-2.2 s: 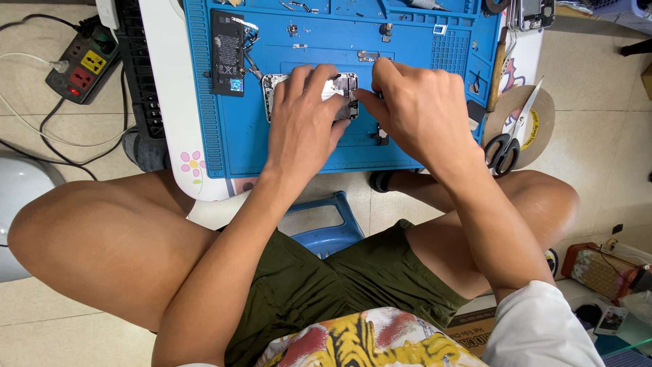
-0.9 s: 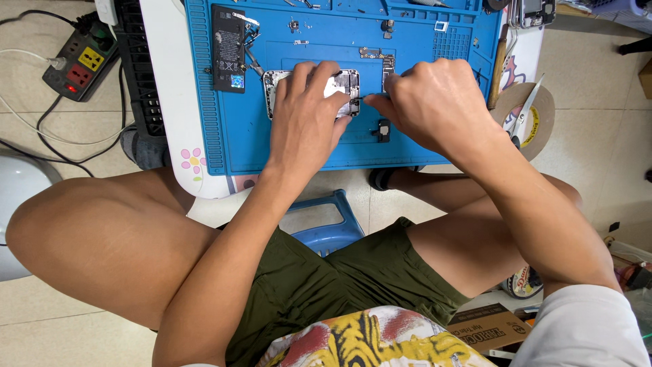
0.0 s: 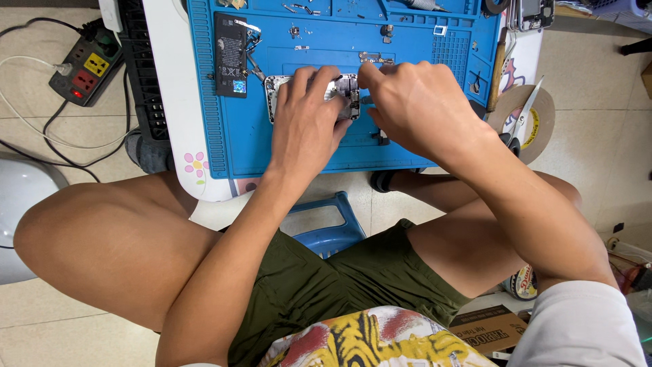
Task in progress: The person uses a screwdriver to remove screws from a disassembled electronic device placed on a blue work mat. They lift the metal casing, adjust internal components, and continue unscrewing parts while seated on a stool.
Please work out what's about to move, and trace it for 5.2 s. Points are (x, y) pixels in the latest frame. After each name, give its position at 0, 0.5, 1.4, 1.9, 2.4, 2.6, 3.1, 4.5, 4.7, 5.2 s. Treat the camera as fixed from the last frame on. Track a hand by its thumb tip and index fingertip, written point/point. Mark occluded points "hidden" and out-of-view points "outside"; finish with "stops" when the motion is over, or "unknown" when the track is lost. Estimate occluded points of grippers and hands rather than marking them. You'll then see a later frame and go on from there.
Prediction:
light blue precision screwdriver: (367, 100) (366, 100) (366, 98) hidden hidden hidden hidden (440, 114) stops
left hand: (346, 121)/(337, 113) (344, 121)/(336, 115) (345, 120)/(341, 108) (345, 121)/(339, 110) (344, 122)/(336, 114) (343, 121)/(337, 116) (344, 122)/(338, 113) (352, 121)/(353, 90) (352, 121)/(354, 91) (352, 120)/(356, 69)
right hand: (368, 105)/(388, 93) (388, 92)/(388, 94) (363, 97)/(390, 90) (361, 102)/(392, 96) (365, 93)/(387, 100) (389, 95)/(375, 98) (386, 95)/(388, 108) (436, 117)/(439, 108) (436, 116)/(440, 106) (436, 112)/(440, 101)

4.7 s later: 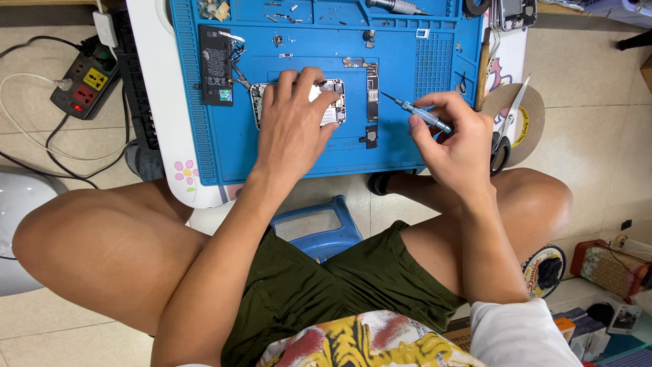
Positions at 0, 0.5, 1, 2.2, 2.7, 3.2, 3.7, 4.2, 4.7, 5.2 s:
silver phone casing: (298, 104) (299, 102) (305, 104) (337, 89) (327, 115) (319, 95) (318, 94) (314, 99) (313, 94) (309, 106)
light blue precision screwdriver: (420, 113) (420, 111) (387, 72) (397, 99) (422, 89) (419, 88) (400, 95) (364, 87) (354, 60) (339, 71)
left hand: (336, 126)/(335, 96) (335, 125)/(335, 76) (336, 129)/(350, 81) (320, 98)/(321, 77) (312, 122)/(309, 104) (304, 100)/(299, 81) (310, 110)/(299, 85) (319, 122)/(290, 86) (265, 92)/(256, 74) (268, 109)/(263, 96)
right hand: (415, 118)/(418, 108) (413, 114)/(416, 104) (382, 98)/(365, 83) (369, 122)/(370, 119) (392, 109)/(391, 109) (389, 109)/(388, 110) (374, 115)/(373, 111) (331, 145)/(347, 100) (340, 126)/(347, 69) (339, 133)/(338, 80)

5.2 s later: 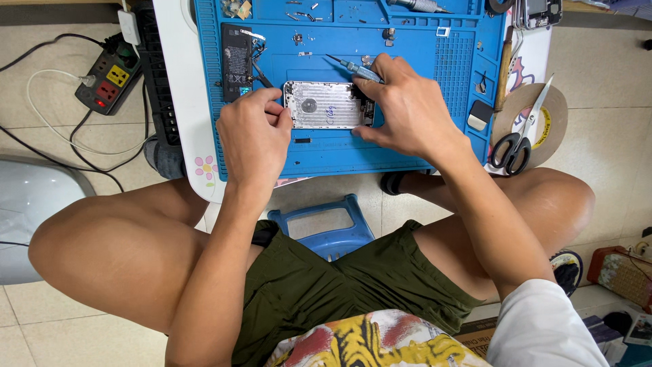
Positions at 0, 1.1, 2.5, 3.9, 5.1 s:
light blue precision screwdriver: (360, 70) (311, 171) (418, 111) (431, 129) (437, 141)
left hand: (288, 108)/(283, 95) (287, 82)/(285, 78) (387, 111)/(398, 106) (392, 115)/(398, 111) (398, 122)/(395, 119)
right hand: (357, 133)/(358, 79) (316, 171)/(301, 162) (395, 108)/(388, 111) (398, 117)/(398, 116) (397, 126)/(402, 121)

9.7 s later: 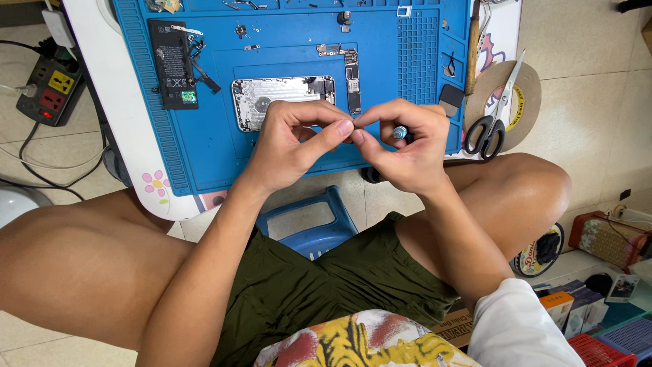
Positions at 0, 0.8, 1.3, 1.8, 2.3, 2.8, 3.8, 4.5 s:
light blue precision screwdriver: (400, 134) (422, 126) (394, 142) (361, 122) (304, 175) (307, 169) (381, 107) (379, 108)
tiny dark phone part: (354, 124) (374, 137) (353, 128) (326, 114) (298, 100) (265, 84) (315, 89) (325, 93)
left hand: (351, 125)/(358, 129) (358, 136)/(367, 132) (349, 133)/(355, 129) (296, 101)/(301, 102) (257, 95)/(261, 99) (266, 91)/(256, 80) (306, 93)/(311, 83) (317, 91)/(326, 84)
right hand: (354, 129)/(356, 124) (370, 142)/(376, 133) (349, 131)/(355, 128) (357, 134)/(368, 117) (292, 180)/(292, 175) (298, 171)/(299, 167) (366, 105)/(373, 100) (366, 108)/(371, 103)

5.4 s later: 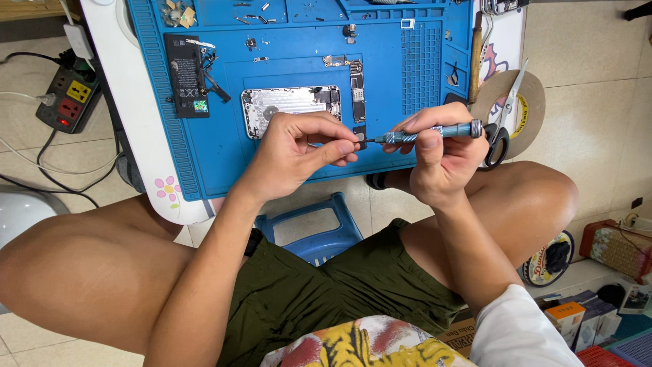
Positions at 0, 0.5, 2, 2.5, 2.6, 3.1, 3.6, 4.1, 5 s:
tiny dark phone part: (358, 144) (358, 145) (355, 132) (357, 135) (356, 135) (355, 132) (354, 129) (352, 134) (352, 136)
left hand: (355, 146)/(361, 141) (355, 148)/(360, 143) (351, 133)/(356, 128) (354, 137)/(358, 133) (354, 138)/(358, 134) (352, 137)/(356, 127) (351, 134)/(355, 119) (350, 139)/(351, 122) (352, 145)/(353, 123)
right hand: (429, 130)/(412, 127) (421, 130)/(409, 130) (428, 117)/(414, 120) (425, 126)/(414, 125) (425, 128)/(414, 126) (418, 129)/(413, 125) (429, 121)/(421, 119) (406, 127)/(407, 128) (399, 127)/(402, 132)

